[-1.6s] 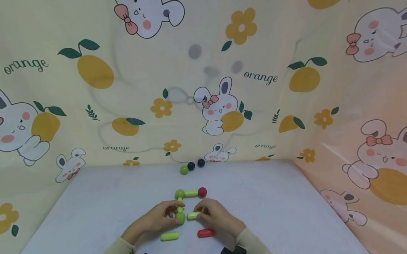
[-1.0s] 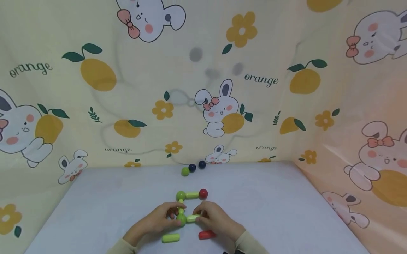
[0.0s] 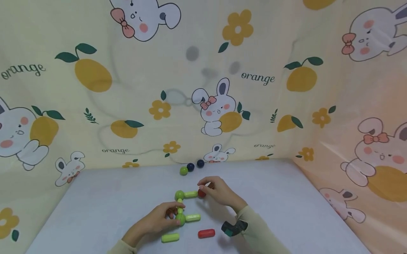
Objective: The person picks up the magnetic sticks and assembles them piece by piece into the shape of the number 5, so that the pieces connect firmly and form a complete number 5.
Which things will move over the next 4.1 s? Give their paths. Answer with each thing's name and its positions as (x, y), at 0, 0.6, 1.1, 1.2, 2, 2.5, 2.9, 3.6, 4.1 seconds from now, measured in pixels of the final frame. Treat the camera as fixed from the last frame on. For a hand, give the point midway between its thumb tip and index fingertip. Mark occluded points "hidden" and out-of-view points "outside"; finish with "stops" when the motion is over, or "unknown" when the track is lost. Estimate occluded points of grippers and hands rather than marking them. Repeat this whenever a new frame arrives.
green magnetic ball: (184, 171) (184, 171) (183, 171) (183, 171) (181, 178) (187, 178) (193, 185) (209, 199) (211, 201)
right hand: (202, 186) (190, 173) (188, 168) (186, 169) (184, 179) (189, 179) (195, 185) (211, 198) (213, 202)

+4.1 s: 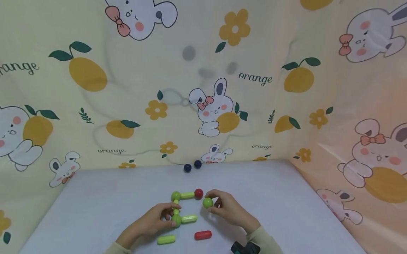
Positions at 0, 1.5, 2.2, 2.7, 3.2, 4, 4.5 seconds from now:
green magnetic ball: (208, 202) (202, 215) (202, 215) (201, 214) (201, 210) stops
right hand: (210, 203) (203, 217) (203, 217) (202, 216) (202, 211) (202, 231) (203, 235)

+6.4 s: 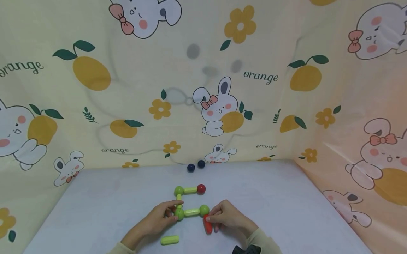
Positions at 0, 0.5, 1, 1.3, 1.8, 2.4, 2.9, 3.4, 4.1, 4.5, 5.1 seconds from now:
left hand: (186, 210) (185, 210) (185, 210) (185, 210) (185, 211) (185, 210) (185, 211) (185, 210) (185, 209) (181, 195) (192, 170)
right hand: (210, 219) (210, 219) (210, 218) (211, 211) stops

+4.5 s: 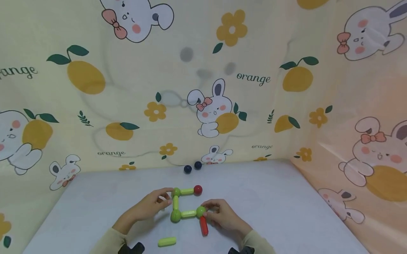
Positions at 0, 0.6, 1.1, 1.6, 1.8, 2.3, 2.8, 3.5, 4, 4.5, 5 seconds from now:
dark blue magnetic ball: (188, 169) (188, 169) (188, 169) (187, 175) (185, 174) (175, 176) (169, 177) (171, 183) (176, 189) (184, 201) (191, 210)
left hand: (178, 196) (188, 172) (195, 168) (192, 177) (190, 175) (180, 177) (175, 176) (177, 183) (183, 189) (191, 201) (198, 211)

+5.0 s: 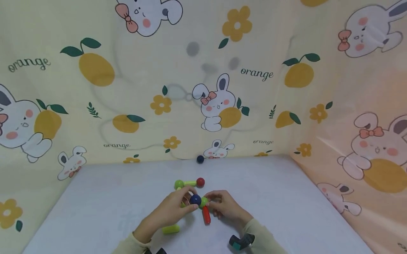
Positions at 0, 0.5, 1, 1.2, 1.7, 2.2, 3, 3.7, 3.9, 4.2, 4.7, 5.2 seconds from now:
dark blue magnetic ball: (195, 200) (206, 220) (208, 229) stops
light green magnetic stick: (171, 229) (171, 229) (171, 229) (171, 229) (171, 229) (171, 229) (171, 229) (171, 229) (171, 228) (171, 228) (186, 230) (194, 229)
left hand: (202, 201) (213, 220) (215, 231) (215, 230) (216, 228) (215, 230) (197, 203) (178, 219) (175, 228) (174, 230) (189, 231) (197, 230)

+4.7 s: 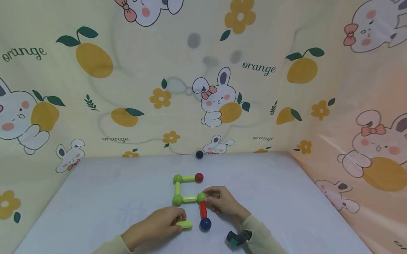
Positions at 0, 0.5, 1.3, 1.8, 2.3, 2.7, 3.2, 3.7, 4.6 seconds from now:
left hand: (188, 226) (195, 225) (195, 227) (195, 227) (195, 227) (194, 213) (196, 184) (198, 168) (203, 155)
right hand: (206, 196) (206, 196) (205, 198) (205, 203) stops

